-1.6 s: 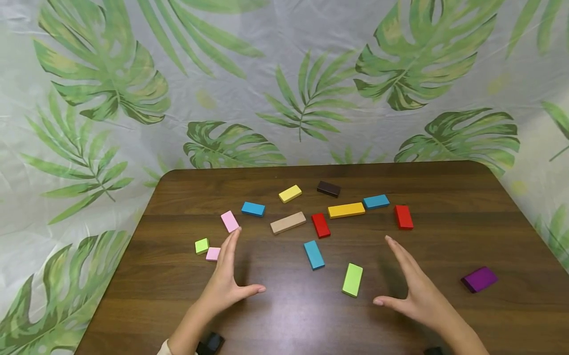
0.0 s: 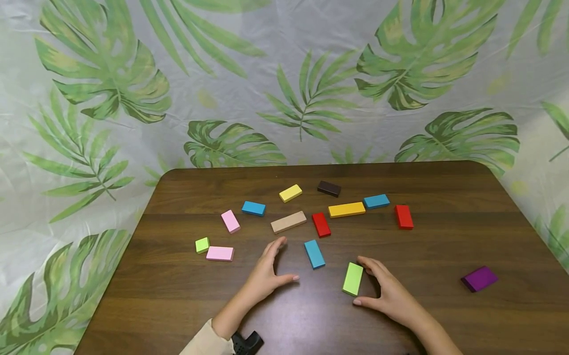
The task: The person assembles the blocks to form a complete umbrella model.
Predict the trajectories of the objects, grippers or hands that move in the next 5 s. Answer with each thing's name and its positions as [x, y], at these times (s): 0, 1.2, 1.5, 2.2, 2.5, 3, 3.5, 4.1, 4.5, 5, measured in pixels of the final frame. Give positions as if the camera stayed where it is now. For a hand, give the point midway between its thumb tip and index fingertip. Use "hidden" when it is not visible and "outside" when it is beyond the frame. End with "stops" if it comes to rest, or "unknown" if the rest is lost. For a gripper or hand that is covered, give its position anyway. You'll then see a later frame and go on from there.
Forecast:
lime green rectangular block: [353, 279] [352, 278] [352, 278] [342, 285] [338, 287] [333, 286] [329, 285] stops
left hand: [296, 255] [316, 251] [316, 251] [320, 252] [321, 252] unknown
right hand: [357, 277] [355, 278] [355, 277] [344, 284] [341, 285] [337, 284] [334, 282] [332, 284] [330, 283] [329, 276]

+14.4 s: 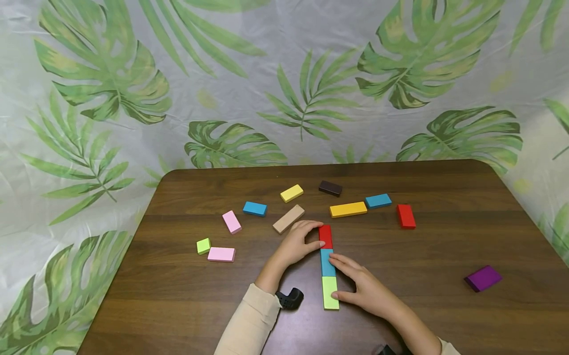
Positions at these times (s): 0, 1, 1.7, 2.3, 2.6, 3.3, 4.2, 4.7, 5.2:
long tan wooden block: [289, 219] [289, 219] [289, 219] [289, 219] [290, 218] [298, 215] [305, 220] stops

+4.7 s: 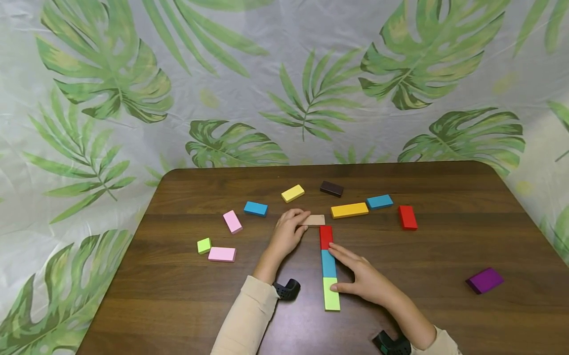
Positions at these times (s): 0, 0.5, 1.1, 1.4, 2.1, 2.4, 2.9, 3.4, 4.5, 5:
left hand: [312, 218] [313, 219] [320, 224] [324, 229] [327, 236] stops

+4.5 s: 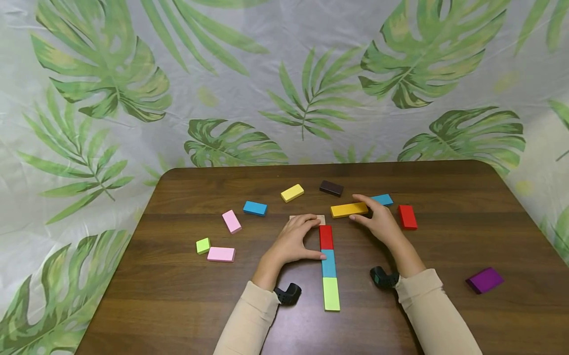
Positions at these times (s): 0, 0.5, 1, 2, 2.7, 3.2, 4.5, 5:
long orange-yellow block: [349, 209] [350, 209] [349, 211] [343, 218] stops
right hand: [354, 205] [354, 206] [353, 210] [348, 216] stops

